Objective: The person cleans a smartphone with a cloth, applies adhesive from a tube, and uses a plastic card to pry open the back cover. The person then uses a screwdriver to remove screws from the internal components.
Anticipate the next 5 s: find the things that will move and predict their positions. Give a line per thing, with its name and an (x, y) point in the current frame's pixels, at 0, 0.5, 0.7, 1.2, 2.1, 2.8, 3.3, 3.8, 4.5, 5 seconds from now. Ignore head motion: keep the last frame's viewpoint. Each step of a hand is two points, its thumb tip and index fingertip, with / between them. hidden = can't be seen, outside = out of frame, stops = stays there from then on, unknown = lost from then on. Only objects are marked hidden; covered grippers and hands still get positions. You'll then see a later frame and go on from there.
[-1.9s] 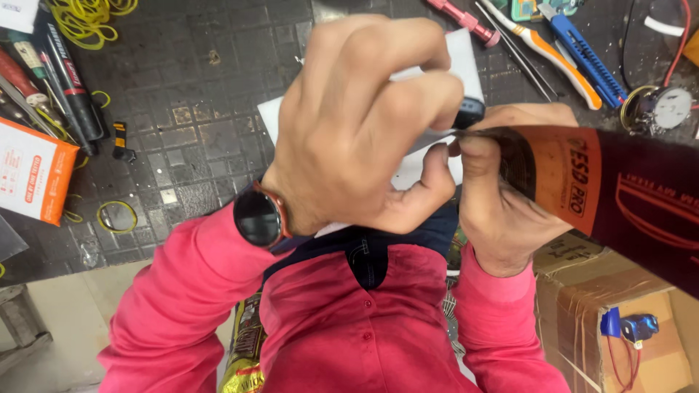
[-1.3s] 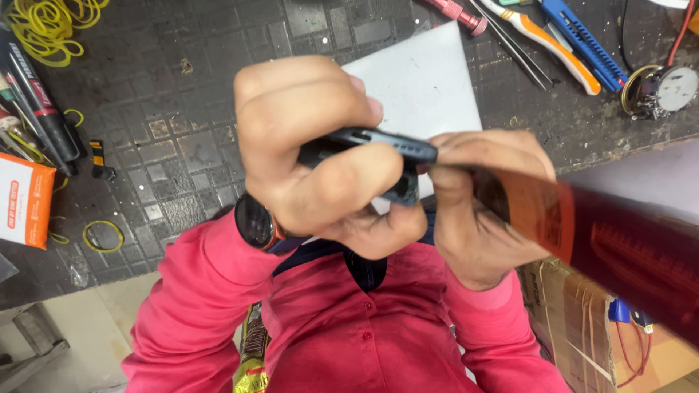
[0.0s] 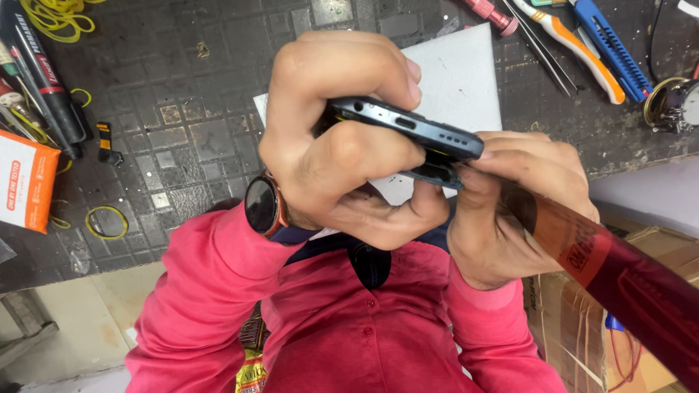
dark smartphone body: (406, 129) (389, 106) (380, 107) (401, 91) (365, 64) (375, 73) (388, 82) (385, 79) (379, 85) (377, 86)
dark phone back cover: (424, 177) (400, 164) (387, 161) (372, 143) (329, 97) (331, 107) (348, 115) (346, 112) (342, 113) (336, 109)
dark red and orange plastic card: (606, 267) (601, 226) (603, 221) (581, 223) (569, 157) (579, 230) (538, 270) (581, 237) (563, 223) (567, 224)
left hand: (444, 159)/(413, 138) (433, 158)/(384, 133) (419, 152)/(371, 119) (425, 139)/(380, 100) (383, 90)/(316, 43) (378, 108)/(323, 47) (402, 105)/(362, 66) (392, 103)/(367, 60) (379, 117)/(359, 59) (372, 118)/(345, 48)
right hand: (466, 158)/(495, 155) (448, 142)/(464, 147) (445, 154)/(469, 142) (448, 141)/(466, 138) (424, 123)/(428, 117) (433, 147)/(452, 139) (428, 137)/(455, 136) (448, 148)/(474, 139) (434, 143)/(455, 139) (437, 154)/(454, 155)

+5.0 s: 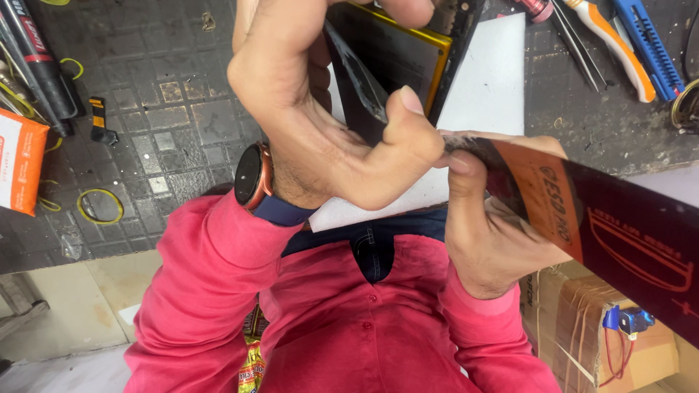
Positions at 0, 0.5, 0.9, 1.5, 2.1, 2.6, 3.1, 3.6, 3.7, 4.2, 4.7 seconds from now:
dark smartphone body: (406, 57) (407, 54) (416, 62) (394, 55) (417, 79) (457, 113) (379, 103) (402, 126) (403, 126) (416, 122) (413, 127)
dark phone back cover: (356, 82) (354, 83) (364, 92) (340, 74) (385, 118) (439, 144) (376, 131) (411, 142) (414, 142) (424, 139) (424, 140)
dark red and orange plastic card: (601, 224) (569, 275) (576, 232) (507, 264) (549, 299) (658, 340) (620, 209) (620, 212) (619, 212) (620, 217) (628, 217)
left hand: (395, 95)/(373, 9) (397, 99)/(383, 15) (407, 108)/(401, 32) (372, 92)/outside (375, 6)/(352, 10) (375, 88)/(349, 100) (325, 138)/(309, 146) (394, 146)/(378, 141) (392, 148)/(383, 135) (398, 155)/(398, 130) (396, 149)/(400, 136)
right hand: (460, 140)/(479, 143) (439, 146)/(461, 146) (440, 159)/(456, 154) (423, 168)/(431, 168) (448, 184)/(470, 178) (577, 201)/(605, 201) (510, 115)/(525, 113) (502, 122)/(509, 123) (501, 126)/(508, 127) (497, 125)/(513, 126) (502, 128)/(519, 126)

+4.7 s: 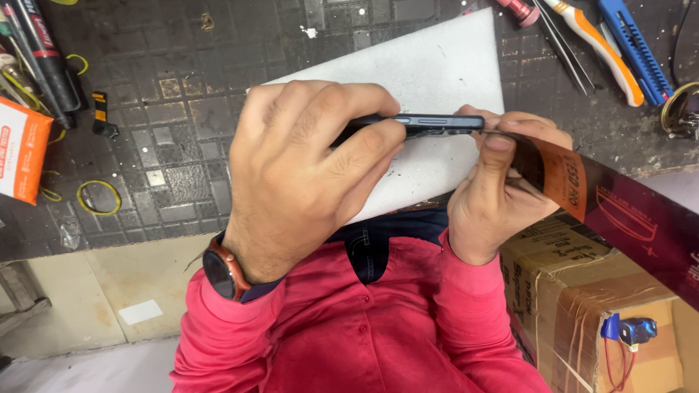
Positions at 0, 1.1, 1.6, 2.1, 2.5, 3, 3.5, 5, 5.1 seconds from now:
dark smartphone body: (404, 122) (407, 126) (406, 128) (410, 117) (401, 110) (403, 108) (403, 107) (398, 112) (395, 109)
dark red and orange plastic card: (620, 213) (638, 213) (620, 224) (580, 209) (581, 166) (567, 142) (575, 132) (583, 163) (606, 149)
left hand: (388, 145)/(391, 131) (386, 145)/(393, 137) (394, 141)/(394, 137) (393, 140)/(393, 130) (384, 132)/(384, 125) (387, 130)/(383, 123) (385, 130)/(381, 123) (392, 156)/(393, 140) (388, 158)/(392, 140)
right hand: (495, 126)/(512, 125) (510, 138)/(524, 132) (495, 134)/(508, 131) (481, 122)/(493, 115) (460, 128)/(484, 125) (463, 142)/(485, 124) (481, 136)/(491, 121) (490, 141)/(489, 131) (509, 142)/(507, 127)

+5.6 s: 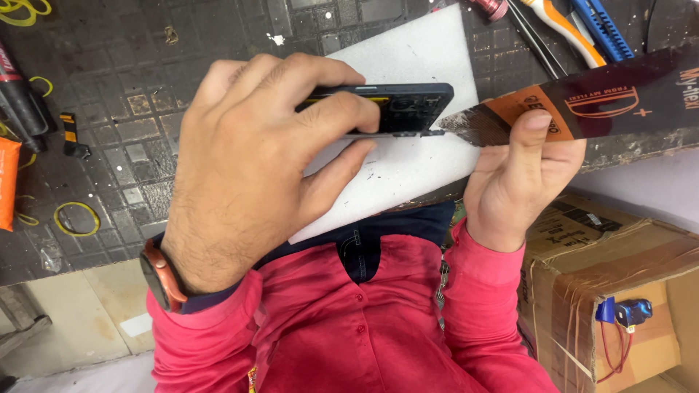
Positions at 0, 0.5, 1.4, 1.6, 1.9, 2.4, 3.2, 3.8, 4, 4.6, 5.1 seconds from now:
dark smartphone body: (388, 104) (382, 84) (379, 105) (376, 107) (367, 101) (354, 114) (359, 143) (352, 147) (354, 148) (356, 146) (337, 151)
dark phone back cover: (377, 134) (373, 119) (377, 146) (379, 150) (370, 147) (370, 158) (370, 224) (370, 231) (377, 238) (453, 232) outside
dark red and orange plastic card: (595, 104) (604, 84) hidden hidden hidden hidden hidden hidden hidden hidden hidden
left hand: (366, 146)/(366, 120) (357, 135)/(338, 94) (378, 143)/(358, 110) (382, 130)/(355, 112) (381, 128)/(341, 107) (344, 73)/(338, 104) (361, 139)/(346, 82) (350, 144)/(358, 83) (351, 145)/(361, 84) (350, 144)/(359, 88) (346, 140)/(358, 86)
right hand: (539, 118)/(537, 101) (554, 102)/(549, 85) unknown

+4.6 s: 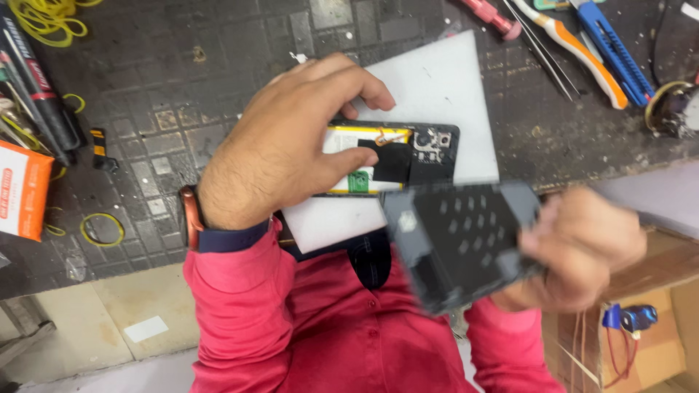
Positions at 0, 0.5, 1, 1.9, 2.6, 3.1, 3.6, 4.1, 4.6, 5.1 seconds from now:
dark smartphone body: (374, 159) (355, 164) (377, 152) (381, 158) (384, 168) (382, 166) (386, 168) (383, 172) (374, 171) (374, 171)
dark phone back cover: (464, 242) outside stops
pink precision screwdriver: (488, 14) (488, 14) (488, 14) (488, 14) (488, 14) (488, 14) (488, 14) (488, 14) (488, 14) (455, 17)
white foam pad: (410, 107) (410, 107) (410, 107) (377, 110) (376, 114) stops
left hand: (368, 157)/(379, 105) (364, 154)/(379, 103) (372, 155)/(368, 104) (332, 248)/(263, 116) (334, 244)/(308, 138) (342, 228)/(305, 140) (337, 218)/(308, 135) (338, 221)/(310, 141) (332, 221)/(304, 143) (335, 223)/(305, 143)
right hand: (513, 234)/(530, 240) (363, 96)/outside (409, 215)/(443, 112) (430, 212)/(436, 122) (456, 208)/(449, 115) (449, 198)/(460, 108) (476, 178)/(477, 122) (493, 159)/(493, 123) (497, 69)/(517, 33) (492, 63)/(518, 40)

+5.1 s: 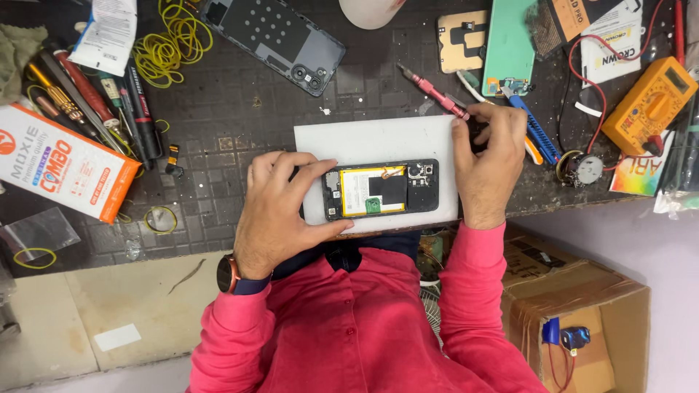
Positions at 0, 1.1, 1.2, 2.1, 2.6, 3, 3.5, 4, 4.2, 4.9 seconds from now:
pink precision screwdriver: (435, 93) (491, 132) (478, 122) (449, 87) (450, 99) (474, 129) (377, 165) (356, 173) (332, 176) hidden
right hand: (458, 121)/(474, 108) (514, 146)/(519, 144) (489, 142)/(502, 142) (458, 123)/(471, 109) (472, 117)/(481, 117) (513, 134)/(522, 118) (371, 171)/(401, 147) (355, 178)/(362, 160) (347, 185)/(342, 169) (328, 194)/(292, 169)

